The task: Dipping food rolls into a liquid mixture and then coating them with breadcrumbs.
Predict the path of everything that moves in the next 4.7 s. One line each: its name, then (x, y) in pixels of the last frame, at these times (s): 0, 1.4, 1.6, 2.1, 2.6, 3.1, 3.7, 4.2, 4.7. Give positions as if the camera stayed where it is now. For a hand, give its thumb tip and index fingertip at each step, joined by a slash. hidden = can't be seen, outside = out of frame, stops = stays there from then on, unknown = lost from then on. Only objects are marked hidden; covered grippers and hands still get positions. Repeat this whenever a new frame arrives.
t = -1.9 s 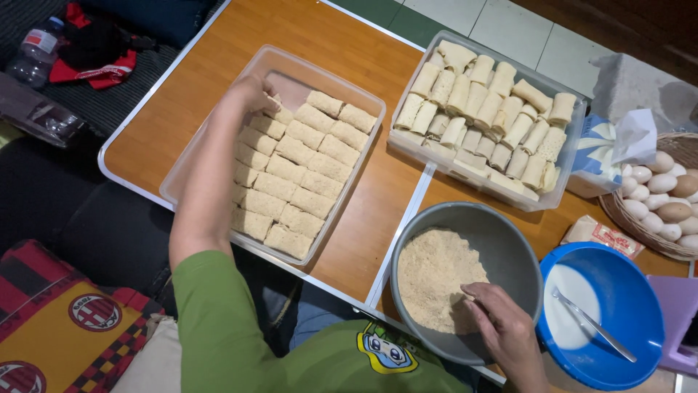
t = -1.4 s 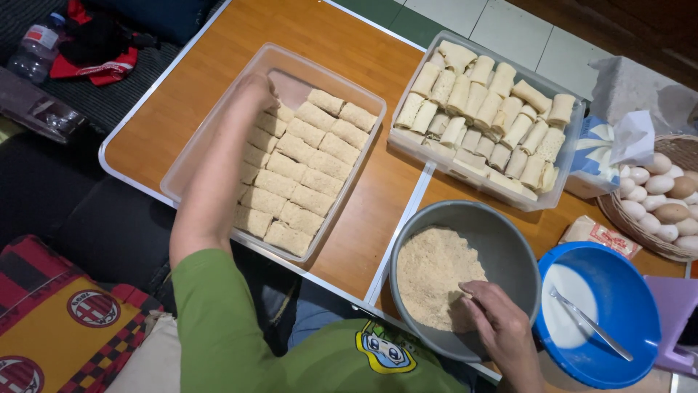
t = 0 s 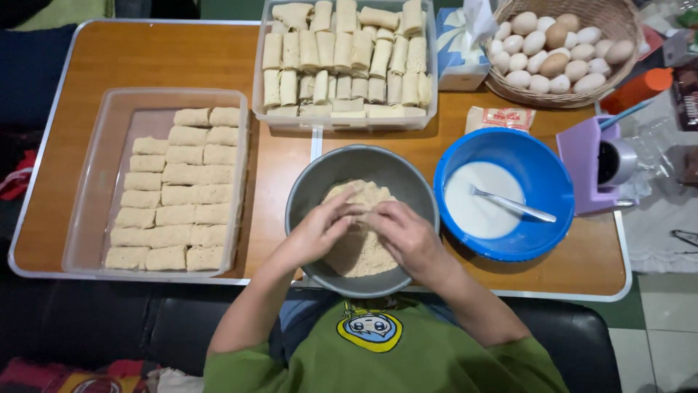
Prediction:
pale uncoated roll: (321, 87) (321, 87) (321, 87) hidden hidden hidden (376, 84) (390, 172) (406, 177)
left hand: (349, 220)/(357, 188) (368, 222)/(371, 188) (355, 214)/(363, 171) (362, 215)/(373, 173) (365, 214)/(378, 175) (370, 218)/(379, 175) (342, 157)/(328, 116) (386, 193)/(387, 155) (398, 183)/(403, 164)
right hand: (379, 233)/(369, 216) (408, 229)/(403, 229) (388, 144)/(385, 142) (329, 103)/(321, 95) (333, 91)/(325, 95) (336, 89)/(332, 87) (391, 87)/(387, 72) (410, 177)/(406, 160) (423, 187)/(420, 175)

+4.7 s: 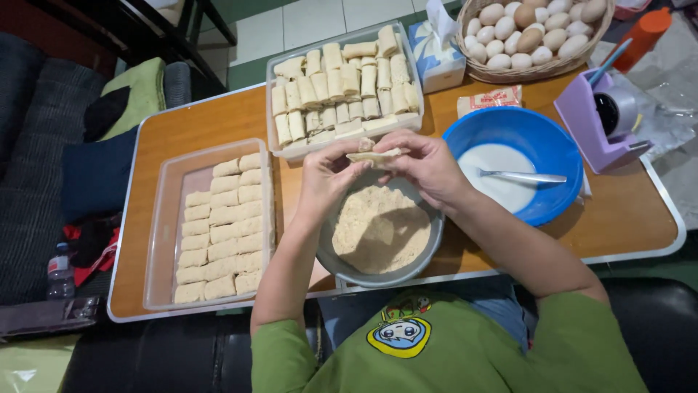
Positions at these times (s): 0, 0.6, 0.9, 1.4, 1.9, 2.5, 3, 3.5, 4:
pale uncoated roll: (373, 157) (376, 164) (373, 166) (374, 173) (377, 172) (376, 183) (372, 181) (414, 174) (454, 157)
metal fork: (521, 177) (521, 177) (521, 177) (521, 177) (521, 177) (504, 180) (500, 203) (508, 183) (502, 170)
left hand: (367, 163)/(367, 146) (374, 177)/(373, 153) (370, 173)/(370, 156) (368, 176)/(371, 158) (368, 184)/(368, 161) (370, 197)/(368, 173) (368, 193)/(367, 168) (410, 179)/(413, 159) (452, 167)/(455, 146)
right hand: (389, 161)/(381, 150) (392, 161)/(385, 156) (393, 164)/(385, 158) (391, 171)/(384, 161) (384, 194)/(380, 158) (488, 171)/(488, 162) (524, 201)/(509, 196) (531, 186)/(522, 187) (534, 176)/(532, 179)

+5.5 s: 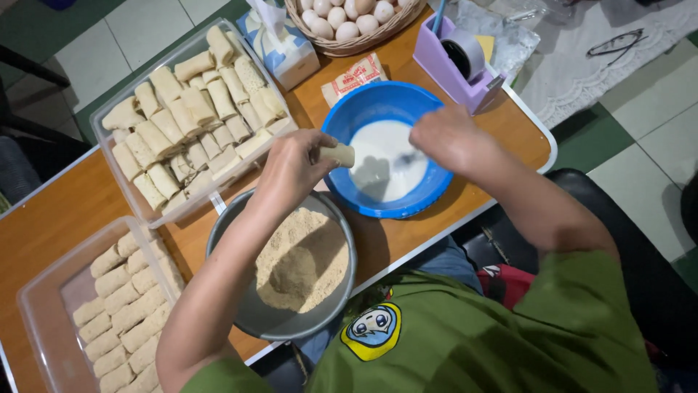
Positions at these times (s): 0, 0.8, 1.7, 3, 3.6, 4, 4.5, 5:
pale uncoated roll: (335, 155) (342, 164) (364, 172) hidden (363, 172) (381, 152) (383, 157) (375, 156)
metal fork: (412, 155) (396, 133) (403, 140) (419, 164) (378, 170) (392, 152) (391, 159) (397, 161)
left hand: (335, 164)/(332, 142) (345, 169)/(342, 152) (359, 177)/(355, 162) (361, 162)/(362, 148) (286, 248)/(279, 225) (235, 277)/(218, 238) stops
right hand: (428, 148)/(426, 151) (413, 133)/(408, 136) (422, 144)/(423, 144) (446, 170)/(442, 168) (403, 172)/(400, 172) (417, 155)/(414, 154) (418, 165)/(412, 162) (422, 161)/(421, 159)

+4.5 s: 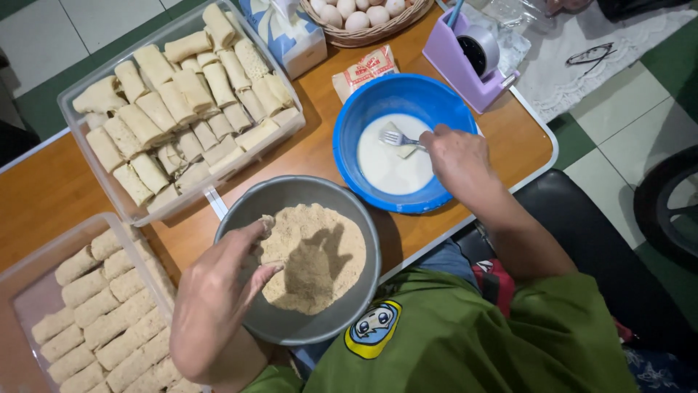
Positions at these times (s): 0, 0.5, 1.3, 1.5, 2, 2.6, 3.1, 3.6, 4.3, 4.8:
pale uncoated roll: (399, 141) (398, 139) (395, 138) (398, 138) (399, 134) (396, 134) (408, 124) (410, 121) (414, 125) (396, 142)
metal fork: (414, 142) (428, 143) (418, 160) (404, 166) (413, 150) (411, 149) (432, 132) (427, 132) (443, 138) (430, 151)
left hand: (278, 265)/(262, 224) (275, 266)/(255, 224) (273, 265)/(251, 224) (273, 265)/(251, 221) (276, 262)/(255, 221) (352, 143)/(359, 134) (361, 148)/(360, 142) (365, 154)/(365, 155) (378, 134)/(388, 133) (368, 162)/(366, 156)
right hand: (438, 149)/(430, 146) (449, 144)/(448, 142) (442, 163)/(433, 159) (431, 178)/(423, 170) (436, 167)/(434, 160) (435, 164)/(434, 161) (457, 141)/(457, 140) (449, 137)/(447, 136) (472, 153)/(470, 142) (454, 156)/(453, 154)

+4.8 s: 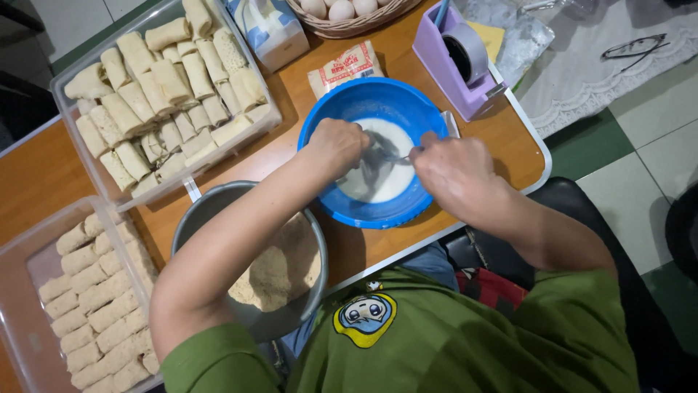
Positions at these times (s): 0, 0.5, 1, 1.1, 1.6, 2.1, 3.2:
pale uncoated roll: (377, 145) (366, 143) (383, 131) (385, 131) (380, 135) (373, 138) hidden
metal fork: (404, 160) (404, 153) (413, 163) (415, 165) (423, 165) (422, 163) (412, 163)
left hand: (352, 162)/(352, 155) (342, 141)/(349, 141) (367, 138)/(364, 136) (372, 140)/(373, 138) (361, 148)/(356, 151) (362, 149)/(361, 142) (353, 145)/(352, 151)
right hand: (427, 168)/(427, 166) (428, 164)/(428, 160) (440, 178)/(441, 171) (441, 184)/(440, 178) (452, 182)/(448, 176) (455, 181)/(449, 173) (443, 179)/(439, 172)

